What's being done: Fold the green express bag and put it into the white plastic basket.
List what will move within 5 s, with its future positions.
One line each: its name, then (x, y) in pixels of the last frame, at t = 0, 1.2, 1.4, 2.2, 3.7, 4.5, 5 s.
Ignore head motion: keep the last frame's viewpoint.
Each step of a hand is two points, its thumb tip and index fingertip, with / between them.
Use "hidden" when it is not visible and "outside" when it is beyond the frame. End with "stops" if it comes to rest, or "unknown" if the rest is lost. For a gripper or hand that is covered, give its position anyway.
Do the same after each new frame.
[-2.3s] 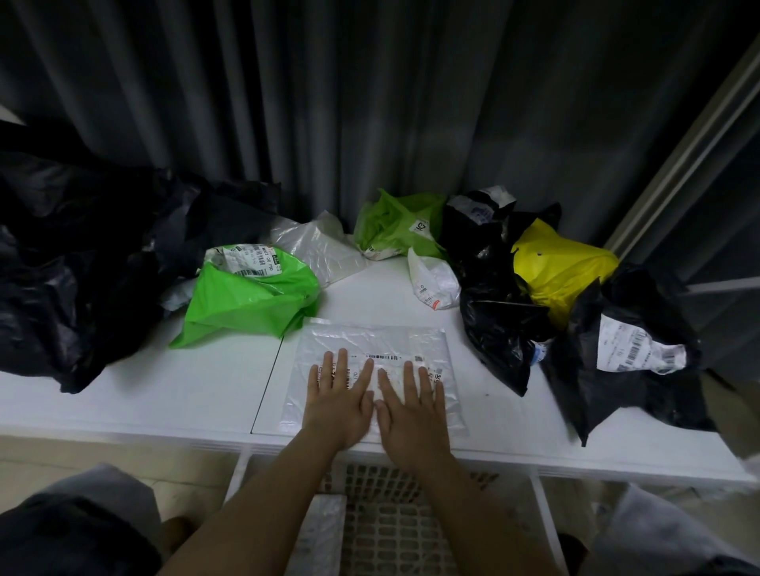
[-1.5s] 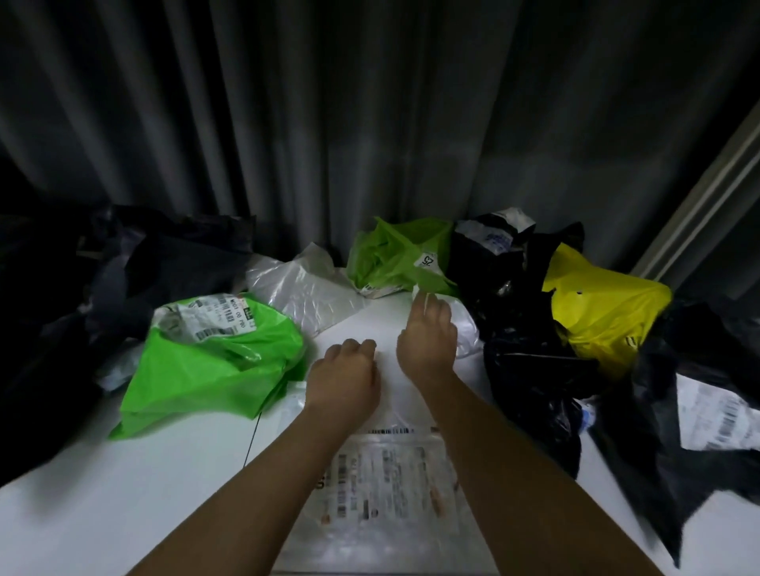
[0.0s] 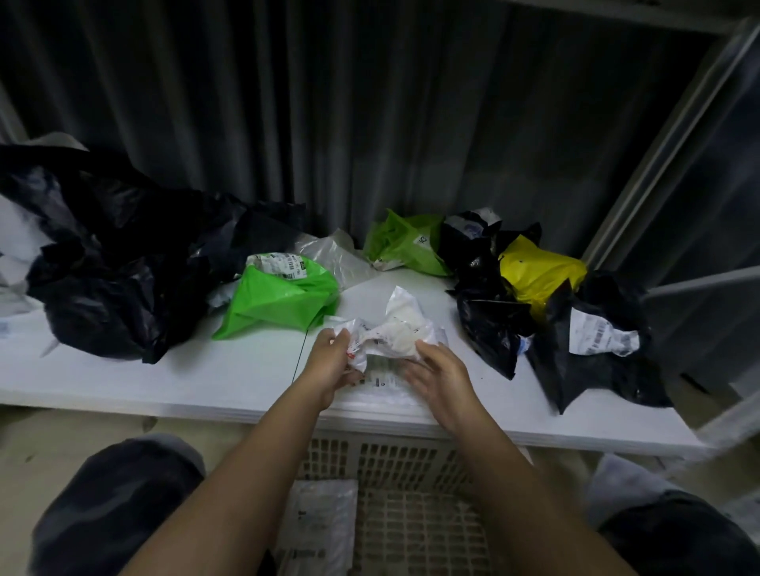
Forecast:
large flat translucent express bag: (374, 386) (374, 386) (374, 386) (374, 386) (374, 386) (374, 386) (384, 367)
small white express bag: (389, 333) (395, 367) (403, 367) (389, 368) (390, 367) (390, 368) (386, 375)
left hand: (346, 328)/(350, 333) (385, 354)/(377, 332) (393, 363)/(386, 339) (383, 376)/(376, 358) (386, 370)/(383, 341) (385, 373)/(381, 345) (355, 367)/(323, 362)
right hand: (415, 342)/(410, 341) (430, 356)/(426, 366) (423, 352)/(425, 343) (395, 370)/(395, 349) (394, 371)/(392, 362) (397, 371)/(392, 350) (413, 374)/(435, 353)

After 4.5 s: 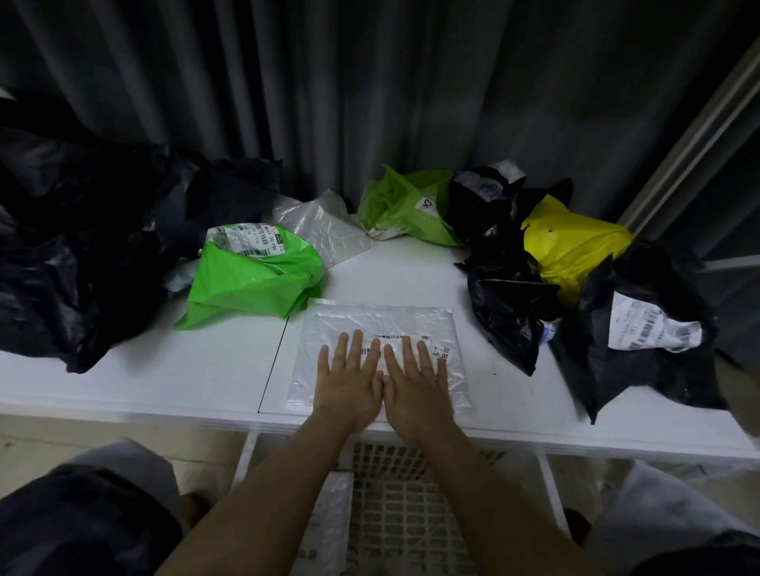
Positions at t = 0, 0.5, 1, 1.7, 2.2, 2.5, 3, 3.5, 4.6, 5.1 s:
large flat translucent express bag: (379, 359) (378, 361) (377, 362) (393, 463) (427, 569) outside (401, 568) (401, 563) (399, 532) (399, 532)
small white express bag: (384, 368) (381, 372) (366, 361) (370, 436) (412, 530) (407, 558) (394, 553) (396, 544) (394, 519) (394, 519)
bright green express bag: (252, 273) (252, 273) (252, 273) (252, 273) (252, 273) (252, 273) (252, 273) (252, 273) (268, 272) (285, 271)
left hand: (379, 369)/(374, 334) (342, 364)/(305, 356) (323, 358)/(288, 339) (329, 401)/(341, 378) (373, 493)/(351, 462) (385, 537)/(375, 527) (360, 522)/(352, 514) (392, 515)/(377, 514) (263, 308)/(262, 276) (242, 294)/(219, 235)
right hand: (390, 375)/(388, 341) (412, 372)/(440, 345) (398, 359)/(412, 327) (378, 438)/(399, 371) (428, 559)/(441, 525) (420, 556)/(425, 548) (413, 541)/(438, 539) (413, 534)/(425, 508) (296, 308)/(303, 297) (287, 281)/(285, 260)

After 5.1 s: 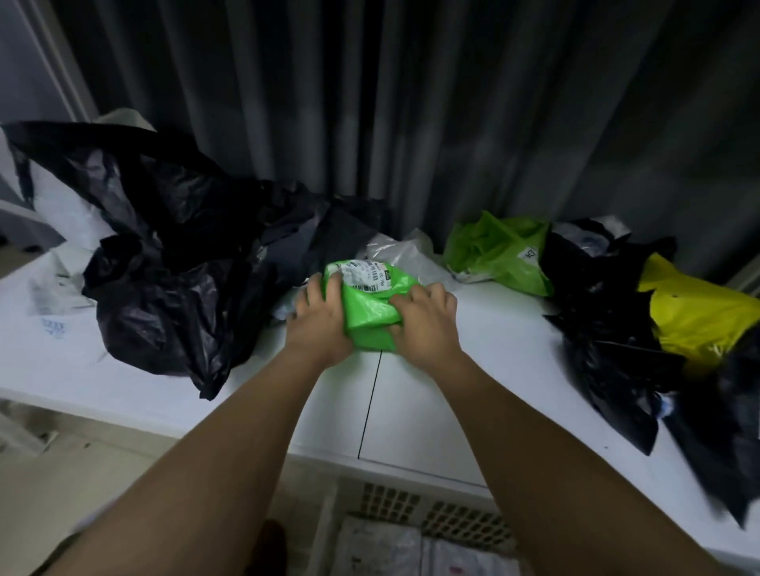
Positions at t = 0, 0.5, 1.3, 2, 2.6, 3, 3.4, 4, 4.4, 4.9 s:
bright green express bag: (368, 305) (421, 324) (519, 322) (449, 338) (469, 331) (476, 329) (475, 336) (442, 408) (429, 426) (437, 437)
transparent express bag: (406, 257) (424, 264) (465, 284) (527, 314) (534, 325) (540, 336) (550, 352) stops
left hand: (351, 332)/(334, 272) (410, 339)/(412, 286) (502, 354)/(508, 303) (480, 367)/(490, 317) (456, 380)/(460, 331) (438, 354)/(446, 318) (385, 355)/(398, 321) (442, 368)/(428, 332) (450, 390)/(436, 355) (458, 396)/(448, 357)
right hand: (395, 323)/(391, 301) (462, 343)/(465, 326) (618, 363)/(643, 359) (514, 395)/(515, 355) (544, 376)/(538, 346) (561, 361)/(554, 343) (578, 393)/(590, 385) (511, 380)/(512, 351) (471, 401)/(484, 361) (472, 402)/(481, 365)

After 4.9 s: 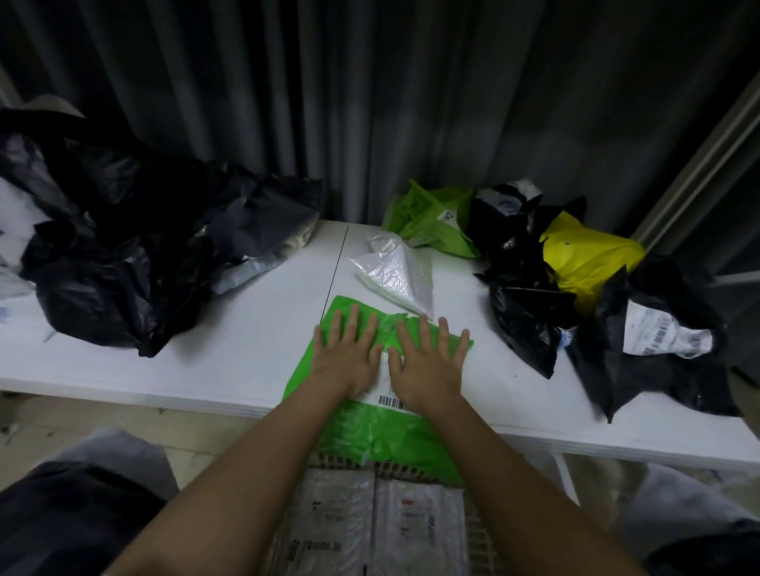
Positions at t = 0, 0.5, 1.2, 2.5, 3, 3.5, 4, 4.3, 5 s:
bright green express bag: (380, 388) (376, 389) (374, 389) (371, 397) (368, 333) (391, 353) (386, 374) (376, 373) (380, 372)
left hand: (380, 341)/(374, 309) (381, 361)/(377, 328) (384, 368)/(380, 335) (382, 372)/(382, 340) (337, 333)/(299, 294) (312, 363)/(304, 360) (327, 362)/(300, 326) (386, 364)/(382, 327) (385, 367)/(378, 329)
right hand: (391, 344)/(402, 314) (398, 365)/(403, 328) (399, 372)/(403, 337) (423, 345)/(434, 325) (440, 329)/(438, 328) (456, 362)/(458, 357) (443, 381)/(459, 352) (392, 367)/(400, 325) (388, 371)/(397, 332)

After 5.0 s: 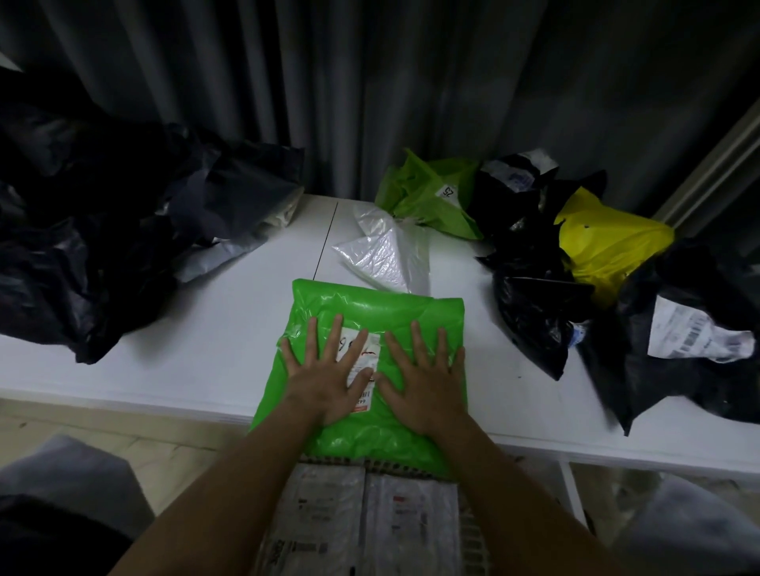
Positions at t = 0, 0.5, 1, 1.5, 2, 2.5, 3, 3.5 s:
bright green express bag: (368, 374) (367, 375) (371, 374) (369, 376) (371, 373) (365, 375) (370, 375) (364, 397)
left hand: (373, 369)/(366, 323) (377, 371)/(367, 327) (376, 352)/(366, 304) (375, 354)/(368, 311) (378, 353)/(370, 310) (372, 386)/(363, 340) (371, 386)/(364, 339) (286, 386)/(256, 339)
right hand: (376, 374)/(389, 327) (374, 372)/(388, 326) (371, 359)/(387, 314) (371, 361)/(386, 319) (369, 394)/(383, 339) (373, 389)/(384, 340) (427, 356)/(470, 332) (445, 397)/(467, 345)

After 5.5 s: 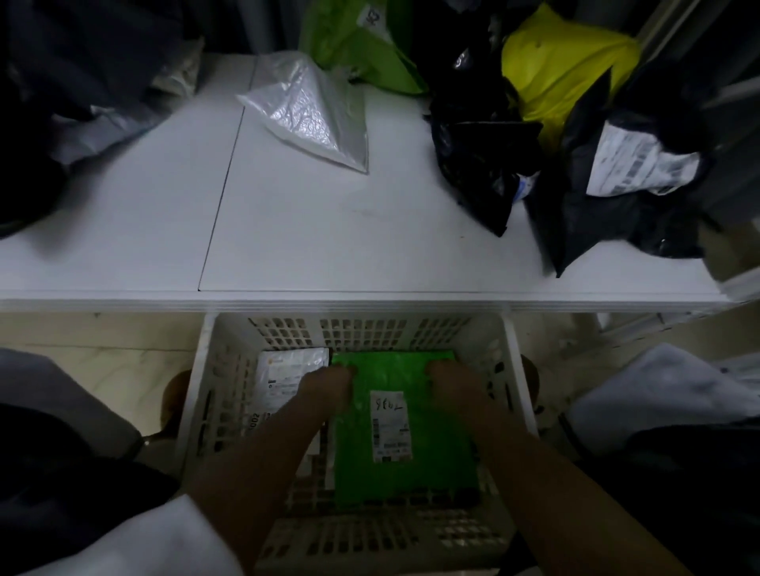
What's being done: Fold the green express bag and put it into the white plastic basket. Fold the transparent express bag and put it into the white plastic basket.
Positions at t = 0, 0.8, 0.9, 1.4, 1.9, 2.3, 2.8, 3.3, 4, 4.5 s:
bright green express bag: (401, 428) (389, 383) stops
transparent express bag: (311, 110) (311, 110) (307, 109) (300, 135) (296, 169) (286, 114) (305, 206) (318, 214) (318, 226) (318, 228)
left hand: (345, 388)/(353, 371) (264, 174)/(264, 183) (252, 153)/(253, 152) (241, 108)/(219, 77) (246, 160)/(236, 150) (191, 139)/(215, 105) (197, 241)/(226, 209) (270, 192)/(278, 182) (286, 198)/(280, 162) (294, 197)/(285, 160)
right hand: (430, 376)/(430, 377) (325, 188)/(336, 195) (315, 170)/(329, 141) (344, 194)/(332, 158) (326, 190)/(314, 164) (311, 82)/(271, 21) (385, 279)/(355, 254) (316, 185)/(336, 170) (291, 193)/(304, 162) (294, 197)/(305, 168)

